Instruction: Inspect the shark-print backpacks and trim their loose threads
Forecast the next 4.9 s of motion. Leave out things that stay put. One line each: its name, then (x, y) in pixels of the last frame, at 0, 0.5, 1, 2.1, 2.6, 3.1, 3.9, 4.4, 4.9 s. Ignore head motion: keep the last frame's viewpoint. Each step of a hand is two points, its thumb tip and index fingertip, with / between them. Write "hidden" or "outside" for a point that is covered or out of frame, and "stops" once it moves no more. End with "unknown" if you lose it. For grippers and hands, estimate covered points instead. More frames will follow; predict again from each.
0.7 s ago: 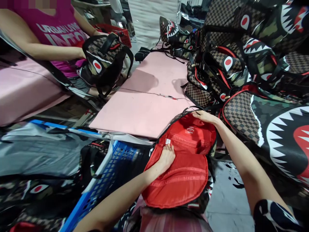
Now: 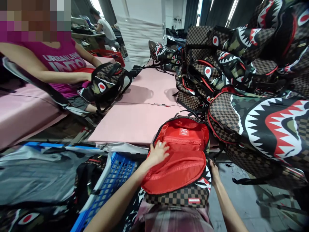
checkered shark-print backpack: (180, 162) (185, 167) (175, 163) (178, 154) (178, 142) (179, 136) (157, 168) (182, 176) (177, 177)
small thread snips: hidden (228, 155) (202, 169) (218, 161) (211, 157) (207, 154) (221, 159) (200, 170) (195, 189)
left hand: (164, 152)/(166, 147) (145, 150)/(158, 150) (178, 151)/(177, 148) (153, 118)/(151, 122) unknown
right hand: (210, 159)/(205, 159) (218, 151)/(216, 141) (201, 163)/(195, 149) (211, 157)/(210, 161) (205, 151)/(205, 152) (203, 151)/(203, 152) (211, 156)/(204, 153) (196, 172)/(195, 171) (188, 192)/(189, 195)

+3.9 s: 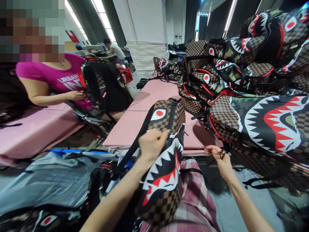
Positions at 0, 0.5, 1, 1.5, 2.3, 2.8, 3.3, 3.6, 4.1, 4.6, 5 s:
checkered shark-print backpack: (163, 160) (186, 170) (181, 171) (178, 163) (177, 161) (177, 160) stops
small thread snips: (221, 153) (203, 165) (197, 179) (192, 182) (185, 187) (170, 189) (178, 182) (175, 183) stops
left hand: (168, 133)/(161, 145) (191, 155)/(192, 152) (188, 152)/(188, 150) (175, 180)/(178, 204) (176, 193)/(176, 194) (174, 194)/(173, 194) (173, 190)/(175, 190) stops
right hand: (212, 151)/(206, 150) (199, 166)/(198, 166) (191, 182)/(192, 185) (187, 197)/(184, 203) (184, 185)/(174, 184) (179, 184)/(174, 184) (185, 186)/(182, 179) (181, 183)/(180, 181) (180, 182)/(179, 181) stops

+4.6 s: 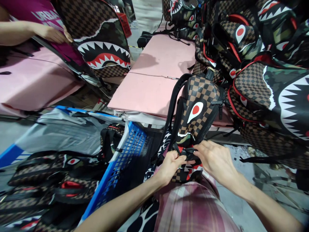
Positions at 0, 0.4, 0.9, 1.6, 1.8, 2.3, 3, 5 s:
small thread snips: (190, 150) (191, 150) (190, 150) (189, 150) (190, 150) (206, 146) hidden hidden
right hand: (197, 150)/(195, 149) (198, 150)/(194, 149) (197, 150)/(193, 150) (196, 150)/(192, 149) (196, 151)/(192, 150) (199, 150)/(194, 143) (198, 147)/(196, 151) (232, 135)/(224, 123)

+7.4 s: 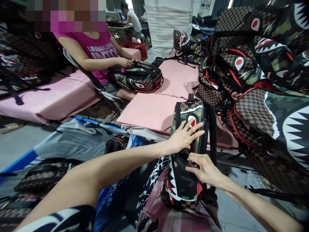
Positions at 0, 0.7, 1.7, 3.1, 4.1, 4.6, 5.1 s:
small thread snips: (193, 165) hidden hidden (193, 166) (209, 162) (217, 160) (217, 157)
left hand: (190, 146)/(204, 130) (178, 173)/(182, 176) (182, 169)/(184, 168) (170, 165)/(176, 165) (172, 166)/(175, 165) (175, 162)/(173, 157) (177, 152)/(174, 147)
right hand: (187, 165)/(189, 168) (197, 183)/(191, 182) (196, 185)/(191, 181) (199, 173)/(195, 166) (189, 168)/(188, 169) (214, 163)/(211, 156) (211, 157)/(206, 155)

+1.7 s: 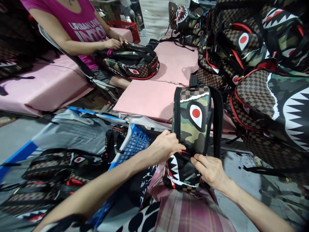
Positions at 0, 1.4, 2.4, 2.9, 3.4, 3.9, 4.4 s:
small thread snips: hidden (194, 149) (209, 144) (218, 141) (216, 140) (217, 141) (205, 138)
left hand: (183, 151)/(184, 151) (171, 148)/(176, 148) (173, 149)/(176, 148) (176, 145)/(174, 141) (177, 136)/(174, 132) (204, 132)/(201, 133) (205, 131)/(202, 134)
right hand: (197, 164)/(192, 161) (199, 154)/(196, 148) (189, 150)/(189, 151) (214, 144)/(212, 138) (211, 140)/(206, 138) (214, 142)/(212, 136) (207, 140)/(205, 135)

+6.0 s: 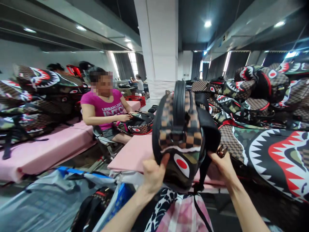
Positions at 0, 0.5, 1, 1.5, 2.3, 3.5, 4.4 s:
checkered shark-print backpack: (182, 139) (182, 142) (182, 143) (183, 143) (181, 144) (183, 140) (197, 156)
small thread snips: (221, 151) (212, 146) (204, 141) (195, 137) (202, 140) (214, 144) (238, 156)
left hand: (167, 152)/(166, 159) (179, 149)/(180, 148) (181, 152)/(180, 150) (183, 153)/(181, 142) (180, 156)/(178, 147) (173, 133)/(175, 124) (177, 151)/(171, 148)
right hand: (207, 151)/(204, 145) (196, 138)/(188, 129) (198, 141)/(190, 136) (195, 133)/(190, 131) (210, 137)/(193, 130) (211, 137)/(207, 134) (221, 150)/(216, 148)

